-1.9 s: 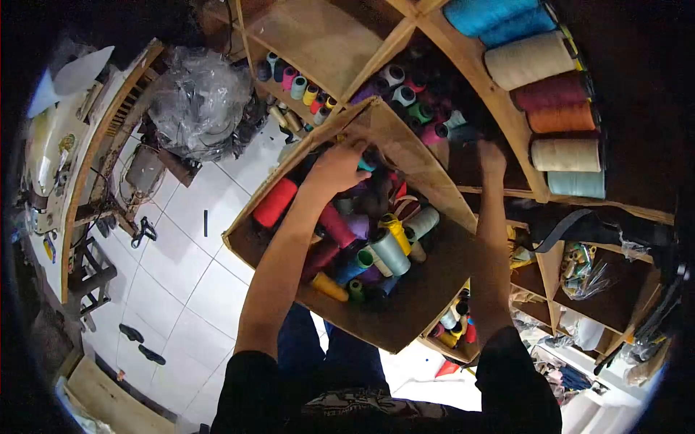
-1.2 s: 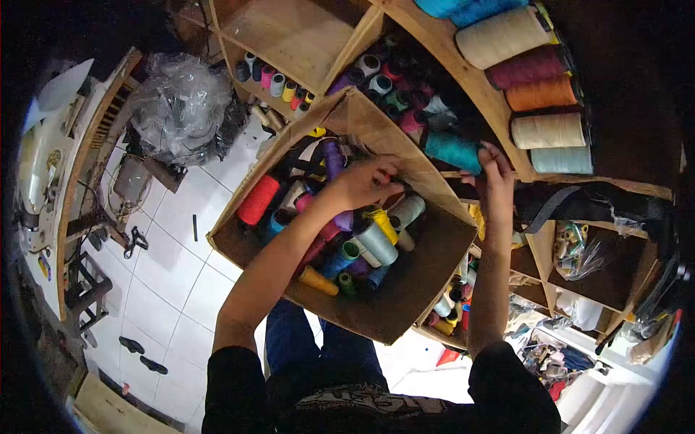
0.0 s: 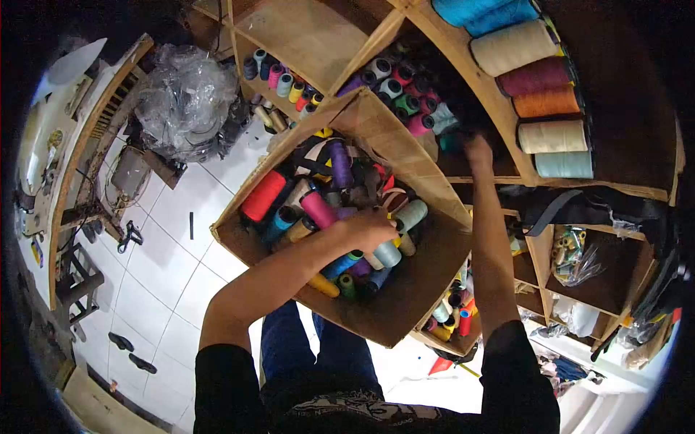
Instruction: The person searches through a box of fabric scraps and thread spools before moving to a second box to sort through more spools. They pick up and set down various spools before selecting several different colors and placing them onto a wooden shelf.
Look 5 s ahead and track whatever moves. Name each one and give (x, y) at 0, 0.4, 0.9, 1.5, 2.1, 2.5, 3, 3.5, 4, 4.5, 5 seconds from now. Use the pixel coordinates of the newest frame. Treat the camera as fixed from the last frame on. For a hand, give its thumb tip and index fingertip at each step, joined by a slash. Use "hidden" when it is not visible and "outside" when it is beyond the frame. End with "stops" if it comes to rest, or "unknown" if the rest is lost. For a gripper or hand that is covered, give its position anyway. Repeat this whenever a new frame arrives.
pale blue thread spool: (387, 252) (400, 235) (430, 178) (444, 128) (442, 120) stops
pink thread spool: (318, 209) (318, 209) (318, 209) (334, 205) (350, 201) (437, 168) (446, 144) (421, 125) stops
pale grey-green thread spool: (409, 215) (409, 215) (409, 215) (409, 215) (409, 215) (409, 215) (409, 215) (409, 215) (409, 215) (417, 213) (455, 148)
left hand: (368, 252)/(388, 240) (385, 244)/(407, 222) (414, 188)/(415, 151) (338, 206)/(338, 198) (351, 210)/(342, 194) (393, 170)/(390, 172) (346, 227)/(349, 213) (343, 230)/(348, 213) (339, 229)/(347, 215) (382, 224)/(377, 199) (369, 230)/(383, 213)
right hand: (458, 136)/(467, 131) (454, 133)/(467, 130) (452, 187)/(450, 164) (441, 132)/(457, 119) (450, 144)/(462, 130) (462, 170)/(466, 157) (454, 143)/(461, 131) (417, 131)/(420, 116) (436, 166)/(434, 160) (422, 228)/(428, 202) (455, 153)/(475, 143)

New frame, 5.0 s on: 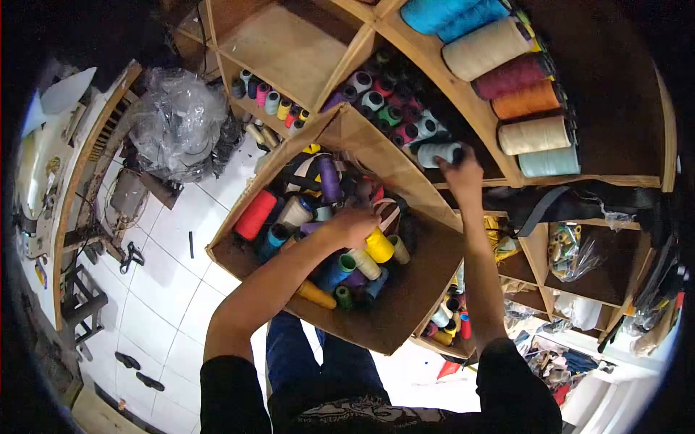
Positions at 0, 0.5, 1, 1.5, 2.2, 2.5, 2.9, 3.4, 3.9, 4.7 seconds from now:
pale grey-green thread spool: (439, 155) (424, 150) stops
bright yellow thread spool: (378, 245) (381, 244) (391, 240) (440, 172) (428, 167) stops
slim cream thread spool: (399, 250) (399, 250) (399, 250) (399, 250) (399, 250) (397, 248) (436, 199) (417, 150) stops
left hand: (361, 242)/(374, 224) (375, 248)/(389, 225) (397, 224)/(404, 188) (323, 221)/(315, 204) (313, 201)/(311, 198) stops
right hand: (439, 160)/(459, 148) (430, 157)/(446, 139) (414, 236)/(414, 210) (445, 173)/(462, 164) (430, 171)/(443, 160) (404, 246)/(408, 232) (437, 219)/(451, 199) (414, 160)/(427, 143) (425, 164)/(435, 145) (418, 156)/(429, 140)

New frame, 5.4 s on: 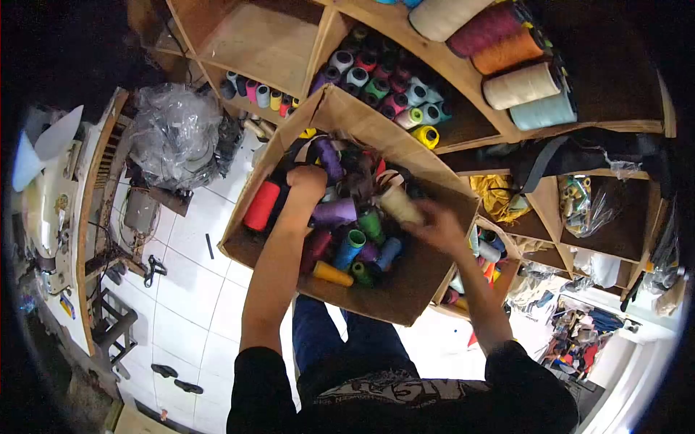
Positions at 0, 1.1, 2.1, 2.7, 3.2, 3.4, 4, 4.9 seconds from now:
cream thread spool: (400, 206) (407, 121) hidden hidden hidden hidden hidden hidden
blue thread spool with green core: (349, 248) (349, 248) (348, 250) (303, 273) (293, 326) (317, 333) (330, 344) (101, 249)
light blue thread spool with black core: (388, 254) (388, 254) (388, 254) (379, 235) (389, 265) (422, 300) (386, 353) (126, 228)
orange thread spool: hidden hidden hidden hidden (372, 273) (399, 307) (363, 357) (116, 263)
left hand: (313, 183)/(313, 180) (312, 182)/(311, 181) (322, 204)/(317, 183) (332, 289)/(321, 274) (316, 338)/(310, 322) (337, 349)/(336, 330) (362, 366)/(358, 334) (106, 277)/(125, 215)
right hand: (407, 227)/(413, 209) (415, 127)/(403, 113) (344, 262)/(352, 230) (373, 242)/(380, 237) (390, 271)/(387, 265) (432, 312)/(421, 303) (394, 385)/(381, 348) (340, 209)/(344, 197)

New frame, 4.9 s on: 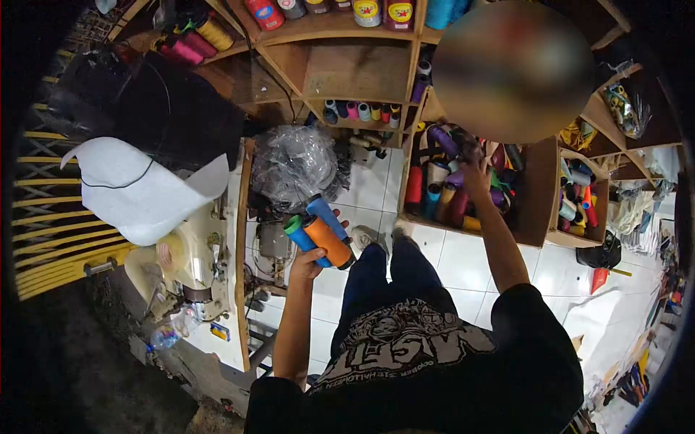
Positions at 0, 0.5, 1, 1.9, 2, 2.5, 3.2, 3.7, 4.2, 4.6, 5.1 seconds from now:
blue thread spool with green core: (306, 240) (285, 220) (256, 202) (289, 215) (285, 215) (288, 211) (255, 180) (253, 168) (246, 116) (242, 103) (268, 58)
light blue thread spool with black core: (327, 218) (293, 194) (252, 177) (299, 200) (297, 200) (301, 197) (266, 164) (254, 151) (229, 110) (250, 91) (240, 92)
orange thread spool: (328, 242) (302, 213) (269, 197) (303, 213) (301, 214) (305, 212) (276, 180) (274, 164) (263, 109) (277, 87) (270, 88)
lavender thread spool: (459, 176) (462, 147) (261, 127) hidden hidden hidden hidden hidden hidden hidden hidden
left hand: (325, 251)/(325, 209) (298, 223)/(298, 189) (264, 206)/(267, 178) (299, 217)/(301, 200) (298, 216)/(299, 201) (302, 215)/(303, 200) (273, 187)/(273, 164) (275, 170)/(267, 154) (262, 114)/(262, 109) (253, 97)/(252, 94) (268, 53)/(253, 57)
right hand: (467, 172)/(466, 163) (459, 162)/(459, 132) (256, 121)/(261, 109) (265, 33)/(275, 24) (267, 32)/(278, 23) (270, 41)/(279, 36) (267, 47)/(275, 43) (260, 52)/(267, 49) (261, 121)/(261, 101) (272, 104)/(274, 88) (270, 98)/(264, 81)

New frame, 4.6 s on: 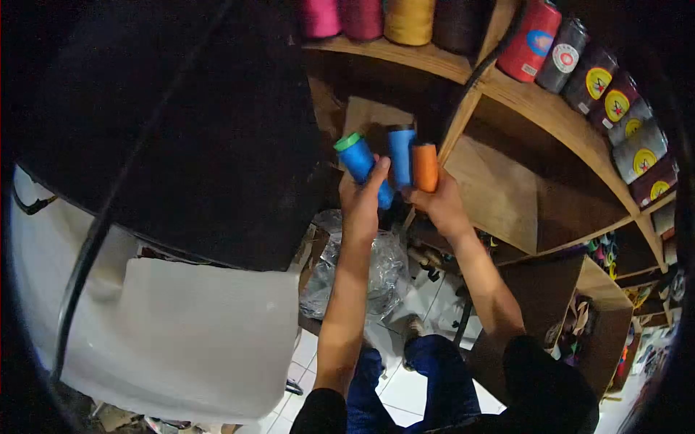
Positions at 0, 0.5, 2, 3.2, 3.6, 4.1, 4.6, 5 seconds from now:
blue thread spool with green core: (362, 166) (396, 107) (411, 102) (411, 102) (411, 102) (411, 102) hidden hidden
light blue thread spool with black core: (402, 156) (391, 147) (383, 137) (416, 98) (415, 89) stops
orange thread spool: (425, 168) (422, 168) (407, 156) (410, 162) (412, 158) (384, 133) hidden hidden
left hand: (382, 166)/(375, 156) (400, 101)/(371, 93) (385, 169)/(382, 153) (394, 87)/(387, 83) (372, 95)/(374, 93) (398, 156)/(377, 132) (387, 96)/(377, 90) (386, 103)/(378, 99)
right hand: (407, 195)/(414, 166) (411, 185)/(417, 147) (388, 176)/(403, 140) (395, 179)/(403, 157) (392, 175)/(402, 156) (384, 164)/(402, 126) (393, 173)/(400, 136) (405, 185)/(399, 152)

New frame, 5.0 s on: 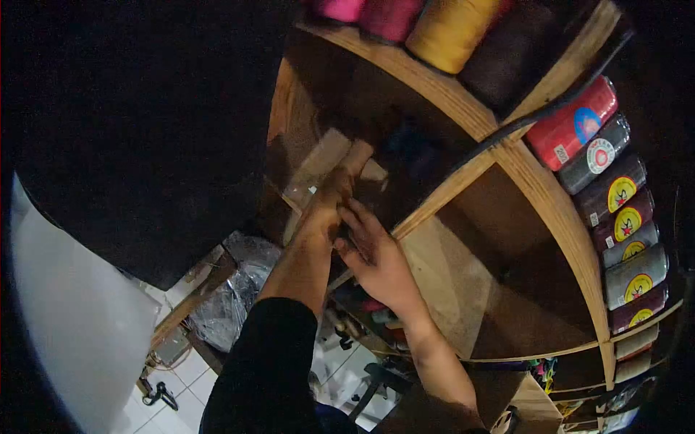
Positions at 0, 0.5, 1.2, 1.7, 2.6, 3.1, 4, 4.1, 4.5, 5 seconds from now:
left hand: (364, 150)/(358, 142) (361, 151)/(355, 145) (399, 384)/(404, 382) outside outside outside unknown
right hand: (345, 244)/(353, 201) (343, 260)/(345, 215) outside/(476, 409) outside outside unknown

